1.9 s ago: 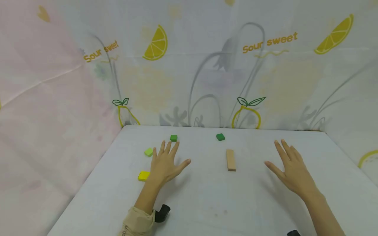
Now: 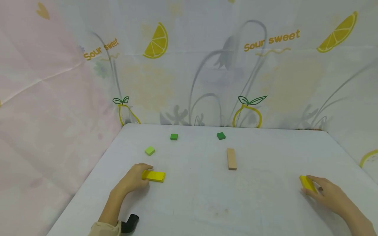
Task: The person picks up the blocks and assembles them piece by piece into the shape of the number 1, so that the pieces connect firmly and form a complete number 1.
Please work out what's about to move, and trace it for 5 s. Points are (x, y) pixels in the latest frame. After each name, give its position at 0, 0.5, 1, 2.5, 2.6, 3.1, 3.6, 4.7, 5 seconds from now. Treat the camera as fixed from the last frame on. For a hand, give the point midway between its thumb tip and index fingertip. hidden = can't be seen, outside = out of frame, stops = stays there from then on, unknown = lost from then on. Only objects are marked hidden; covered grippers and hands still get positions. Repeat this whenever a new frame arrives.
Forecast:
long yellow block: (153, 176) (153, 176) (153, 176) (179, 175) (180, 175) (187, 180) (194, 182) (209, 188) (212, 189)
short yellow block: (308, 184) (308, 184) (307, 184) (297, 181) (297, 181) (294, 181) (291, 180) (263, 172) (254, 171)
left hand: (145, 176) (141, 177) (141, 178) (167, 178) (168, 177) (175, 181) (182, 183) (197, 188) (201, 189)
right hand: (303, 183) (306, 186) (305, 185) (296, 184) (296, 184) (293, 183) (288, 183) (260, 176) (252, 173)

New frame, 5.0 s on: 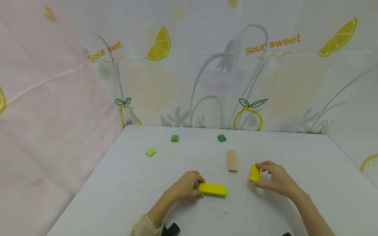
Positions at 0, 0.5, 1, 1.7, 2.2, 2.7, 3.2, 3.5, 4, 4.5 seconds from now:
short yellow block: (255, 173) (239, 171) (227, 173) (218, 174) (217, 175) (217, 176) stops
right hand: (252, 176) (236, 173) (223, 175) (215, 176) stops

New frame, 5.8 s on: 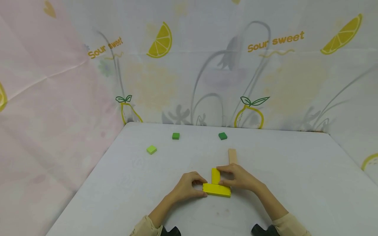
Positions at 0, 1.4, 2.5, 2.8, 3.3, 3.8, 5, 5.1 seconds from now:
natural wood block: (233, 157) (233, 157) (233, 159) (233, 159) (233, 159) (232, 159) (217, 155) (216, 155)
right hand: (215, 177) (229, 158) (230, 160) (231, 160) (232, 160) (231, 160) (215, 155) (215, 155)

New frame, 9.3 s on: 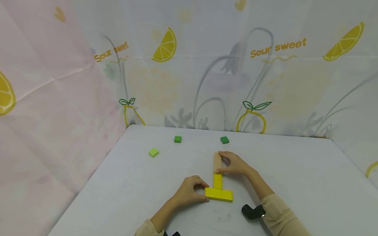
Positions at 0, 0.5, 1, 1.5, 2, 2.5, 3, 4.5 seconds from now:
right hand: (215, 162) (214, 162) (215, 163) (216, 162) (216, 162) (220, 153) (225, 147) (222, 141)

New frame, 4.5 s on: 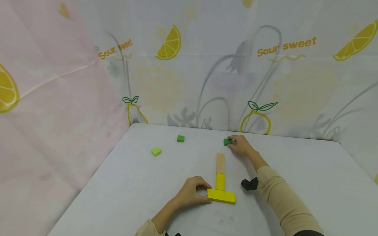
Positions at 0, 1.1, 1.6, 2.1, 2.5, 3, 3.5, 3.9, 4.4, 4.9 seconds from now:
dark green square block: (227, 142) (224, 150) stops
right hand: (225, 142) (223, 151) stops

